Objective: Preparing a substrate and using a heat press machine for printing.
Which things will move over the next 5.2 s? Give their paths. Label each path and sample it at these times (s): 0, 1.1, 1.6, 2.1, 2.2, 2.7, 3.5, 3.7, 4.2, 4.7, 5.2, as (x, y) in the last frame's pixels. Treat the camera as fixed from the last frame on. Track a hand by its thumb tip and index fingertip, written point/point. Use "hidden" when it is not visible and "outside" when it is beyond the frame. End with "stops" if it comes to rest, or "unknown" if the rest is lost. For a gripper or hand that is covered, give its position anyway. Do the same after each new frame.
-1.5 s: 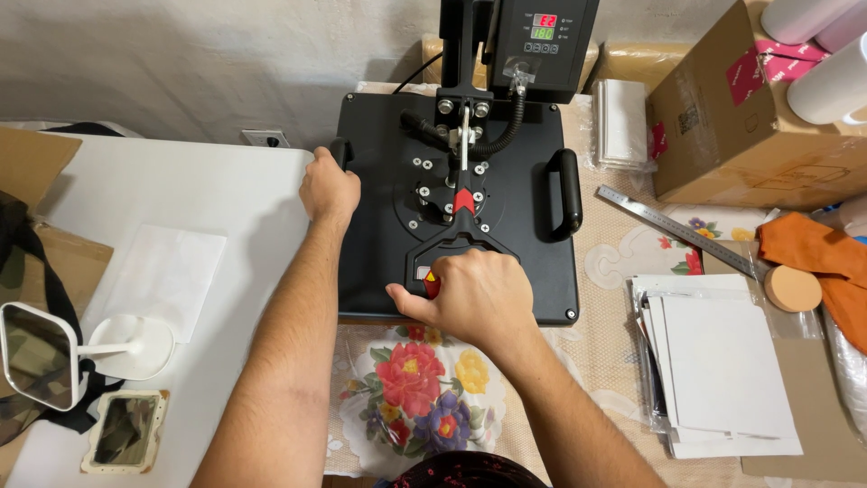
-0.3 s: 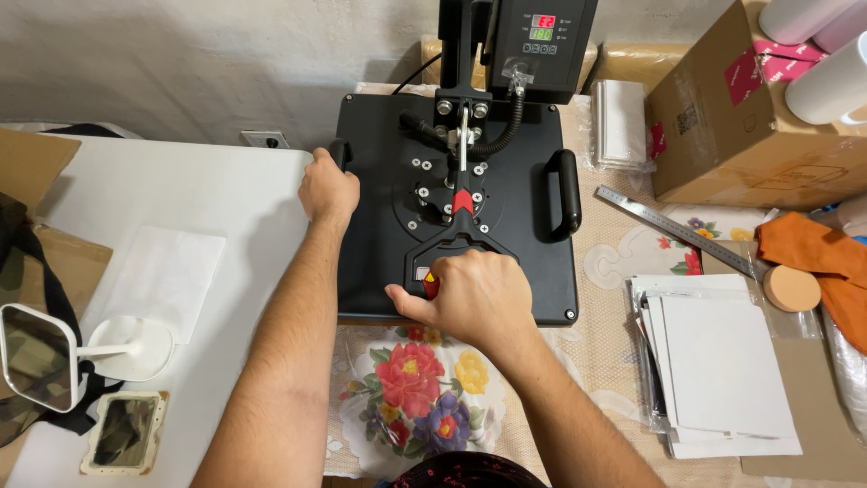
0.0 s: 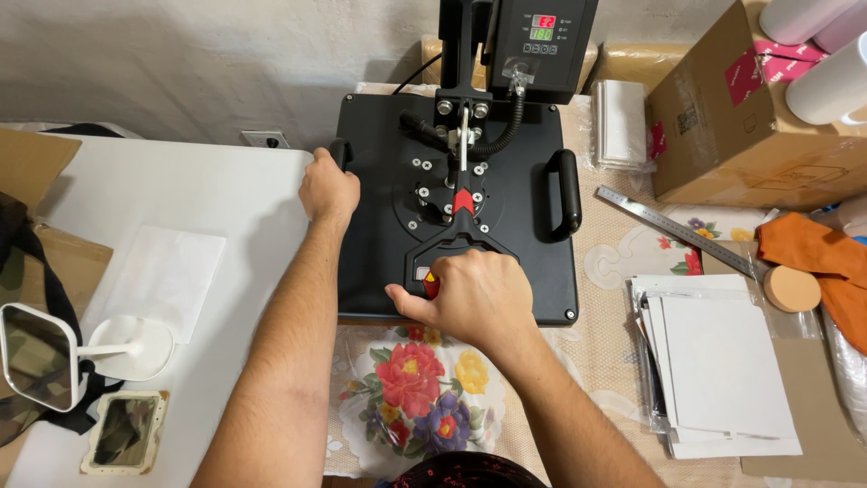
left hand: (341, 175)/(329, 166) (432, 181)/(408, 169) (527, 292)/(524, 261) (510, 263)/(501, 248) (503, 251)/(481, 231) (484, 206)/(442, 192) (484, 200)/(446, 194) stops
right hand: (393, 293)/(446, 302) (398, 294)/(452, 300) (444, 293)/(474, 275) (452, 294)/(466, 292) (455, 296)/(467, 292) (438, 279)/(455, 294) stops

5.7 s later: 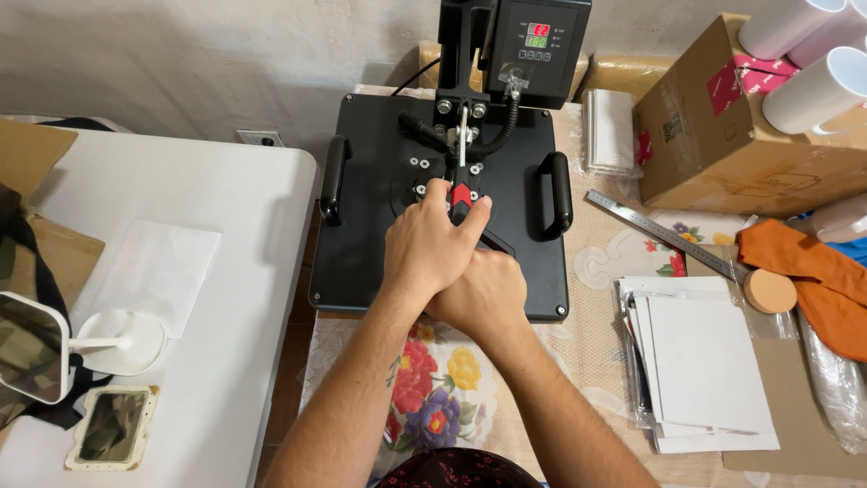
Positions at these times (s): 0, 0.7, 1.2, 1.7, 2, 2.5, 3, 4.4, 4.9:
left hand: (490, 202)/(450, 196) (490, 201)/(451, 195) (488, 201)/(449, 187) (480, 202)/(449, 172) (480, 202)/(447, 175) (480, 201)/(451, 178) (479, 204)/(449, 175) (482, 204)/(450, 236) (482, 203)/(448, 238)

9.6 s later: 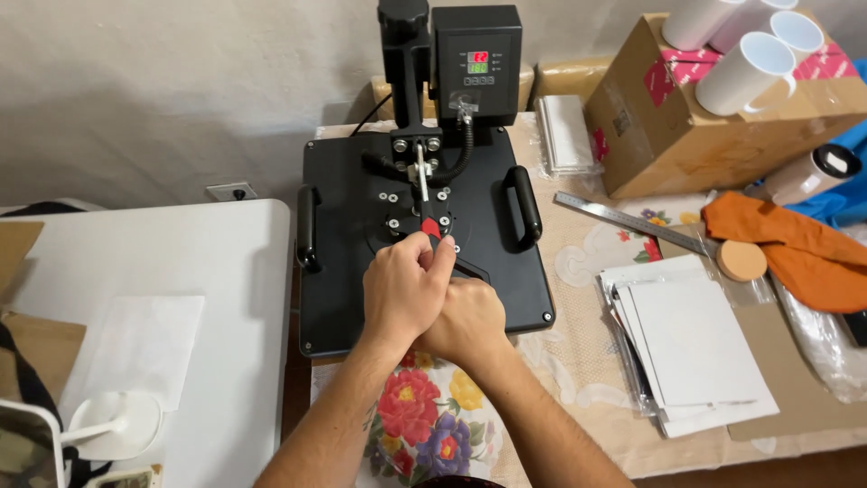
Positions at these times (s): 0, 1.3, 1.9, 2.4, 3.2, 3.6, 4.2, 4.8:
left hand: (454, 239)/(427, 280) (432, 246)/(420, 275) (432, 245)/(420, 276) (434, 243)/(419, 275) (434, 243)/(422, 275) (434, 243)/(421, 276) (435, 242)/(425, 273) (319, 222)/(285, 225)
right hand: (415, 307)/(434, 317) (416, 310)/(427, 315) (417, 309)/(428, 316) (419, 309)/(428, 314) (417, 310)/(427, 313) (418, 311)/(427, 312) (415, 311)/(429, 314) (381, 333)/(431, 316)

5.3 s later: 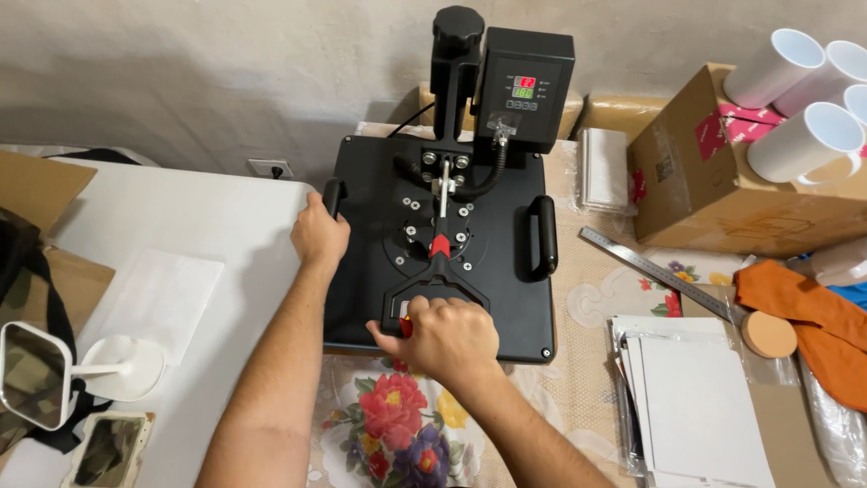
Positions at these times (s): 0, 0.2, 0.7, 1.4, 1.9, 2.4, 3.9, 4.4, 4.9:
white tabletop mirror on a stand: (74, 370) (74, 370) (74, 370) (74, 370) (59, 375) (65, 374) outside outside outside
left hand: (337, 218)/(321, 205) (338, 217)/(329, 192) (339, 217)/(334, 193) (219, 270)/(214, 250) (85, 345)/(39, 383) (62, 373)/(46, 361) outside outside outside
right hand: (374, 337)/(425, 330) (375, 336)/(426, 330) (377, 336)/(426, 329) (377, 338)/(428, 332) (376, 325)/(430, 340) (385, 323)/(435, 338) (458, 276)/(497, 286) unknown

